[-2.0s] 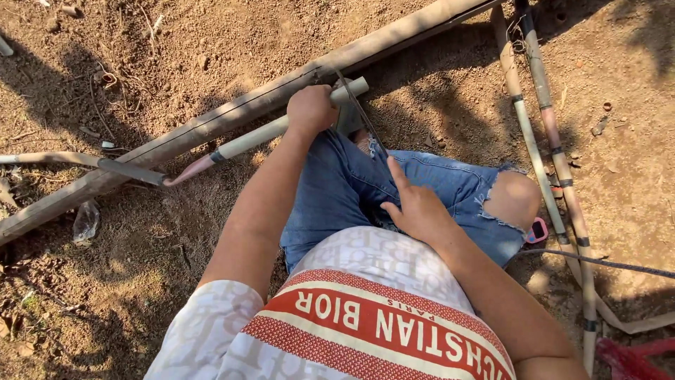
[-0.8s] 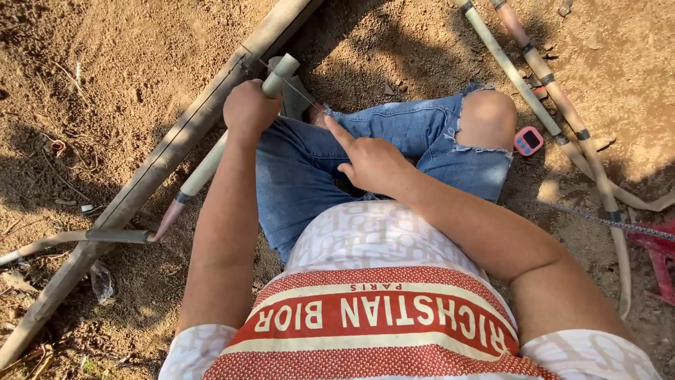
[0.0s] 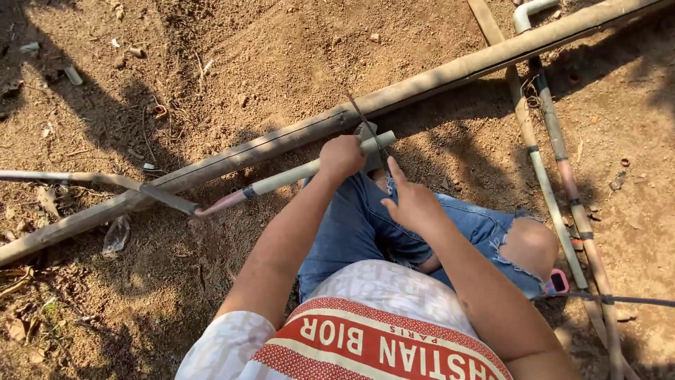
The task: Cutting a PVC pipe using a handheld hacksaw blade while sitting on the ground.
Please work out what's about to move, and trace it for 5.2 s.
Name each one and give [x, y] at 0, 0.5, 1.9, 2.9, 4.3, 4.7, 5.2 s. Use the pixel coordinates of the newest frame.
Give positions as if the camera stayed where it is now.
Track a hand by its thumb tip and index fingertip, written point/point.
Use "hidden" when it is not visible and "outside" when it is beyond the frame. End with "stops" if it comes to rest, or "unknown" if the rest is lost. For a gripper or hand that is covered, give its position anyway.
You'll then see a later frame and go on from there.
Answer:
hacksaw blade with black grip: [372, 133] [381, 143] [366, 131] [380, 153] [375, 152] [369, 134] [364, 122]
left hand: [358, 154]/[355, 156] [359, 151]/[355, 162] [352, 153]/[349, 163] [352, 152]/[350, 152] [348, 151]/[343, 143] [349, 148]/[345, 139] [351, 148]/[347, 139]
right hand: [388, 198]/[394, 158] [398, 216]/[406, 176] [378, 195]/[386, 156] [407, 228]/[407, 190] [404, 227]/[402, 193] [396, 205]/[398, 171] [385, 186]/[389, 151]

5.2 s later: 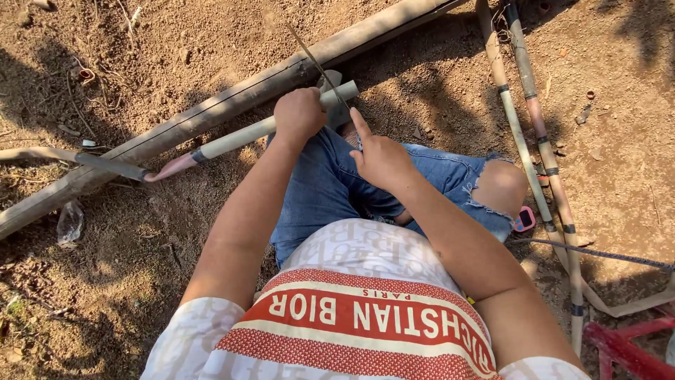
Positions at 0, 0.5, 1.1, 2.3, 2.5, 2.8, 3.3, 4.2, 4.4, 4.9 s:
hacksaw blade with black grip: [327, 78] [349, 100] [355, 101] [348, 101] [334, 78] [351, 105] [343, 95] [357, 96] [415, 73] [359, 86]
left hand: [319, 110]/[313, 100] [327, 112]/[319, 102] [335, 109]/[323, 110] [328, 112]/[317, 101] [324, 109]/[317, 101] [323, 109]/[318, 103] [322, 109]/[317, 100] [320, 108]/[316, 99] [319, 108]/[313, 106] [316, 105]/[312, 105]
right hand: [357, 149]/[358, 109] [376, 183]/[381, 140] [377, 191]/[386, 143] [373, 182]/[378, 139] [356, 154]/[362, 110] [379, 191]/[384, 146] [368, 177]/[375, 133] [399, 158]/[396, 129] [414, 133]/[423, 104] [400, 157]/[397, 142]

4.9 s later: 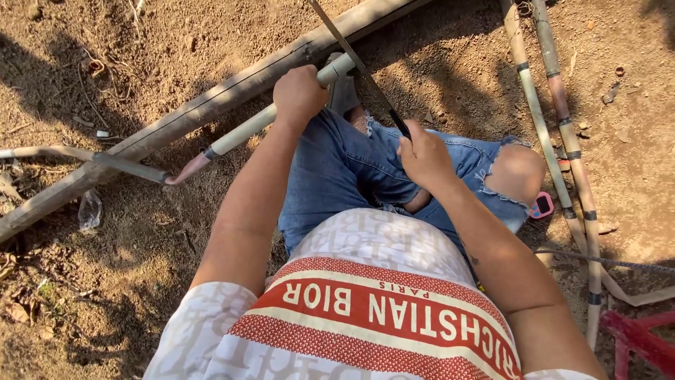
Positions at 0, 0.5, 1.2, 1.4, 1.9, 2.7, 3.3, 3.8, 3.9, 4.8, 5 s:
hacksaw blade with black grip: [361, 65] [354, 86] [351, 91] [358, 101] [363, 99] [351, 87] [355, 94] [358, 99] [352, 92] [342, 80] [353, 92]
pale PVC pipe with attached hose: [271, 112] [275, 106] [274, 115] [277, 120] stops
left hand: [317, 86]/[313, 87] [320, 83]/[316, 82] [325, 92]/[316, 93] [331, 94]/[322, 100] [332, 91]/[321, 90] [330, 93]/[320, 87] [328, 97]/[321, 89] stops
right hand: [404, 140]/[401, 125] [394, 161]/[392, 135] [400, 157]/[392, 122] [410, 168]/[400, 132] [409, 167]/[397, 133] [382, 158]/[382, 117] [388, 168]/[390, 126] [389, 179]/[391, 134] [383, 166]/[384, 123] [369, 155]/[371, 112] [383, 173]/[383, 131]

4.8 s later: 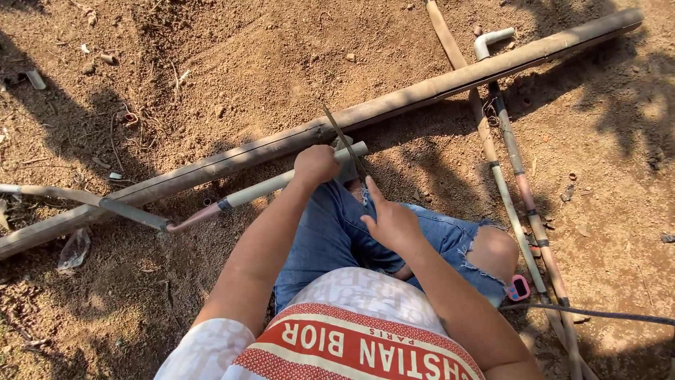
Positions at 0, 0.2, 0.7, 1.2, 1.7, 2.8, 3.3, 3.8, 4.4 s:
hacksaw blade with black grip: [350, 151] [358, 161] [355, 156] [348, 137] [349, 136] [354, 142] [363, 157] [358, 150] [379, 133]
right hand: [368, 214]/[372, 178] [378, 232]/[381, 196] [373, 226]/[379, 188] [359, 207]/[367, 167] [363, 200]/[370, 162] [369, 210]/[375, 171] [381, 236]/[391, 191] [375, 231]/[383, 185] [401, 193]/[411, 159]

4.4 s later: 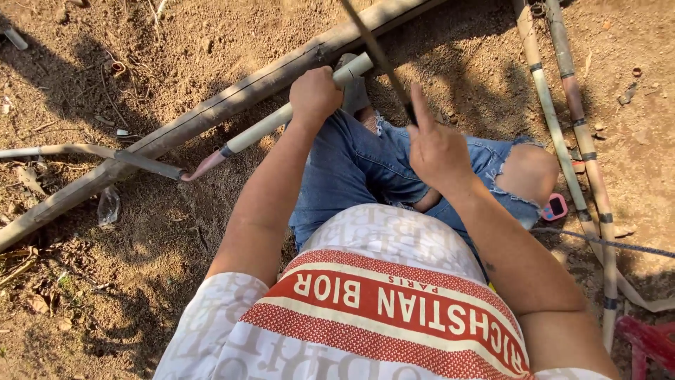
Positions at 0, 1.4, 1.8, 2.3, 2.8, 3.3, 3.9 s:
hacksaw blade with black grip: [380, 55] [367, 90] [348, 64] [343, 58] [357, 79] stops
right hand: [412, 127]/[420, 84] [409, 163]/[404, 127] [379, 133]/[378, 91] [375, 138]/[376, 91] [385, 165]/[390, 115] [387, 170]/[393, 120] [390, 168]/[392, 122]

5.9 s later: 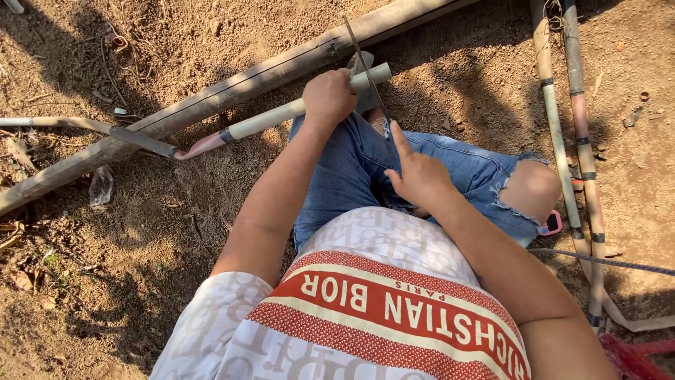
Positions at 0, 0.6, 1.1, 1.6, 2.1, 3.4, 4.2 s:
hacksaw blade with black grip: [370, 76] [369, 73] [376, 86] [374, 83] [361, 57] [363, 64] [405, 66]
right hand: [392, 171]/[399, 120] [395, 163]/[403, 113] [401, 179]/[412, 130] [399, 177]/[408, 127] [383, 148]/[391, 96] [385, 159]/[392, 107] [419, 134]/[423, 99]

